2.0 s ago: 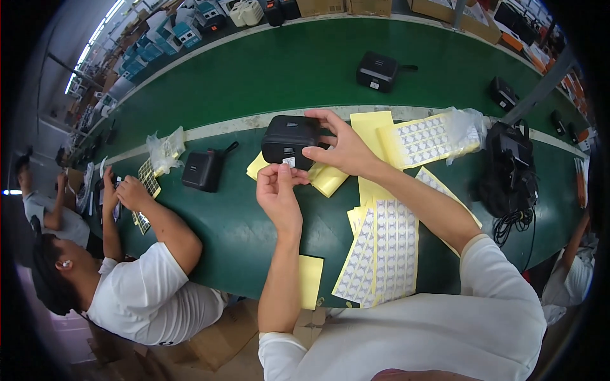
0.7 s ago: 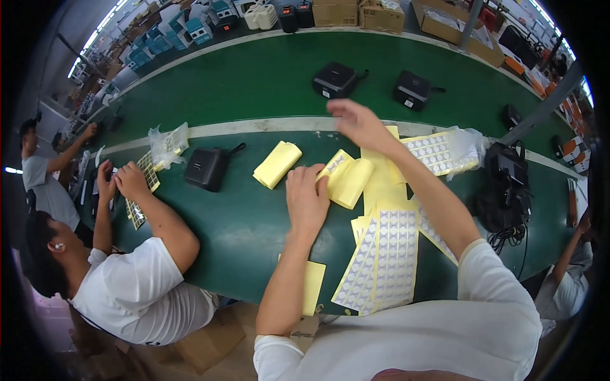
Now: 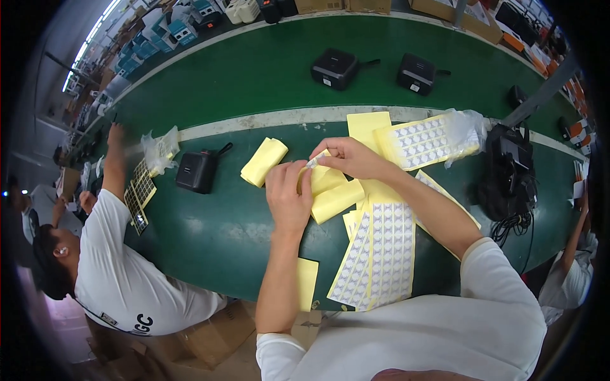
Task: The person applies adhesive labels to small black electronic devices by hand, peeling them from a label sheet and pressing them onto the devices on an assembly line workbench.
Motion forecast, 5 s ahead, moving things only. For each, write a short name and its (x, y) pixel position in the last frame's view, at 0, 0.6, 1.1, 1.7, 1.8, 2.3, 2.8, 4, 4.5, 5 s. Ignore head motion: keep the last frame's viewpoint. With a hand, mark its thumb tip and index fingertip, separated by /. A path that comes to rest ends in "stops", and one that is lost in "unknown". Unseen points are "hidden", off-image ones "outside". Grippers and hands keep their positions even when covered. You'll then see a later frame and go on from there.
rolled yellow backing paper: (264, 162) (264, 162) (264, 162) (265, 158) (265, 157) (266, 155) (262, 158) (197, 368) (160, 375) hidden
curled yellow label backing sheet: (332, 189) (329, 194) (335, 201) (279, 176) (273, 183) (285, 199) (286, 201) (233, 368) (160, 345) hidden
left hand: (305, 171)/(303, 164) (286, 172)/(281, 163) (309, 176)/(306, 151) (235, 172)/(192, 165) (230, 174)/(184, 168) (269, 173)/(238, 140) (257, 175)/(229, 138) (214, 376)/(186, 376) (166, 375)/outside outside
right hand: (319, 163)/(314, 159) (318, 162)/(308, 159) (316, 165)/(314, 166) (285, 145)/(276, 142) (276, 155)/(264, 145) (315, 289)/(299, 283) (311, 283)/(295, 268) (318, 268)/(294, 262) (321, 270)/(297, 262) (322, 272)/(297, 259)

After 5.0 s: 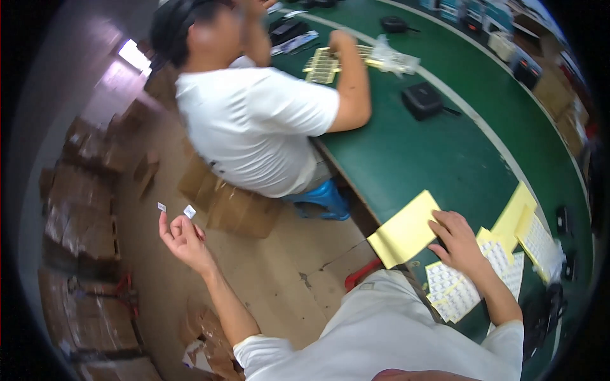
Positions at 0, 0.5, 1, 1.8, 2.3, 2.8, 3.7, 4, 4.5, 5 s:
sheet of white labels: (513, 276) (513, 276) (513, 276) (513, 276) (513, 276) (507, 290) (502, 300) (512, 301) (474, 270) (472, 270)
left hand: (186, 218)/(165, 211) (488, 162)/(483, 135) (486, 165)/(484, 139) (485, 165)/(487, 144) stops
right hand: (432, 248)/(434, 223) (423, 246)/(425, 225) (420, 242)/(421, 224) (506, 282)/(523, 277) (497, 292)/(514, 294) (496, 291)/(512, 290) (499, 290)/(520, 285) (516, 289)/(527, 282) (492, 266)/(510, 255) (434, 289)/(438, 273)

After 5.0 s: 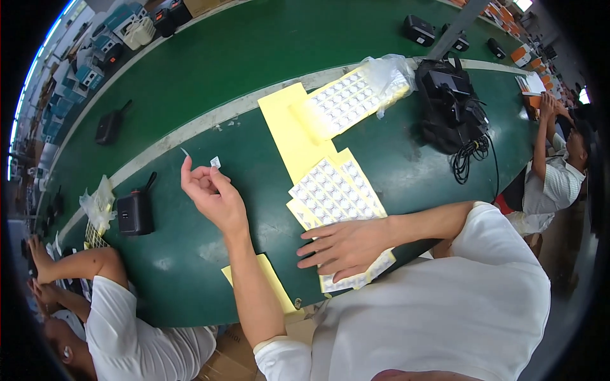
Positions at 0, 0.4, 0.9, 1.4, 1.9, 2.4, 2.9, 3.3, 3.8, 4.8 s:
black portable speaker: (109, 127) (109, 127) (109, 127) (99, 127) (114, 123) (186, 148) (199, 146) (197, 150) (195, 152) (210, 70)
left hand: (213, 170)/(189, 159) (216, 165)/(192, 153) (217, 169)/(191, 161) (222, 169)/(197, 164) (216, 167)/(188, 163) (209, 171)/(176, 162) (209, 171)/(176, 165) (210, 173)/(177, 167) (206, 174)/(175, 171) (207, 165)/(190, 164)
right hand: (337, 281)/(321, 271) (313, 223)/(308, 220) (191, 104)/(194, 96) (129, 134)/(130, 97) (149, 105)/(158, 84) (225, 144)/(216, 119) (227, 154)/(215, 125) (226, 155)/(216, 126) (227, 155)/(216, 126) (224, 73)/(227, 50)

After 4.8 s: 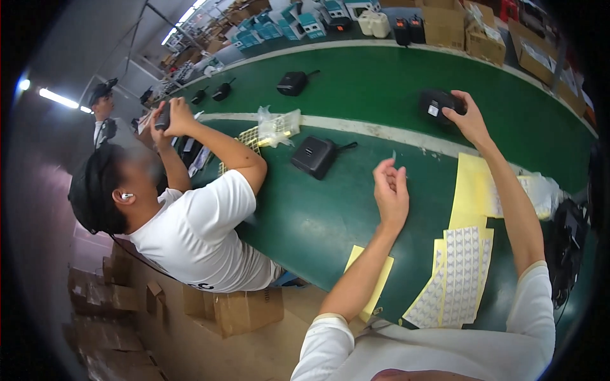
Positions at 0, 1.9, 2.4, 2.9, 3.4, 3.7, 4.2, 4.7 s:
black portable speaker: (440, 107) (498, 119) stops
black portable speaker: (292, 83) (292, 83) (292, 83) (311, 82) (378, 111) (412, 156) (429, 159) (424, 161)
left hand: (400, 170)/(388, 159) (403, 166)/(400, 166) (410, 172)/(407, 172) (417, 180)/(411, 176) (406, 169)/(405, 171) (390, 164)/(389, 165) (397, 171)/(397, 172) (397, 171)/(396, 174)
right hand: (443, 112)/(449, 95) (429, 98)/(433, 92) (337, 104)/(342, 80) (328, 94)/(331, 70) (395, 116)/(397, 102) (422, 156)/(420, 136) (413, 166)/(412, 142) (410, 168)/(410, 144)

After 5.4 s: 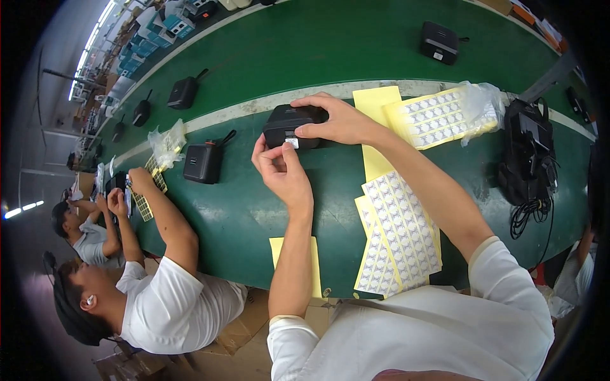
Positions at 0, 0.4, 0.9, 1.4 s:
black portable speaker: (293, 127) (297, 119) (349, 35) (359, 34)
left hand: (287, 142)/(288, 146) (263, 144)/(247, 144) (296, 140)/(297, 134) (296, 139)/(298, 134)
right hand: (300, 134)/(295, 105) (304, 122)/(299, 97) (348, 48)/(358, 20) (419, 138)/(406, 96)

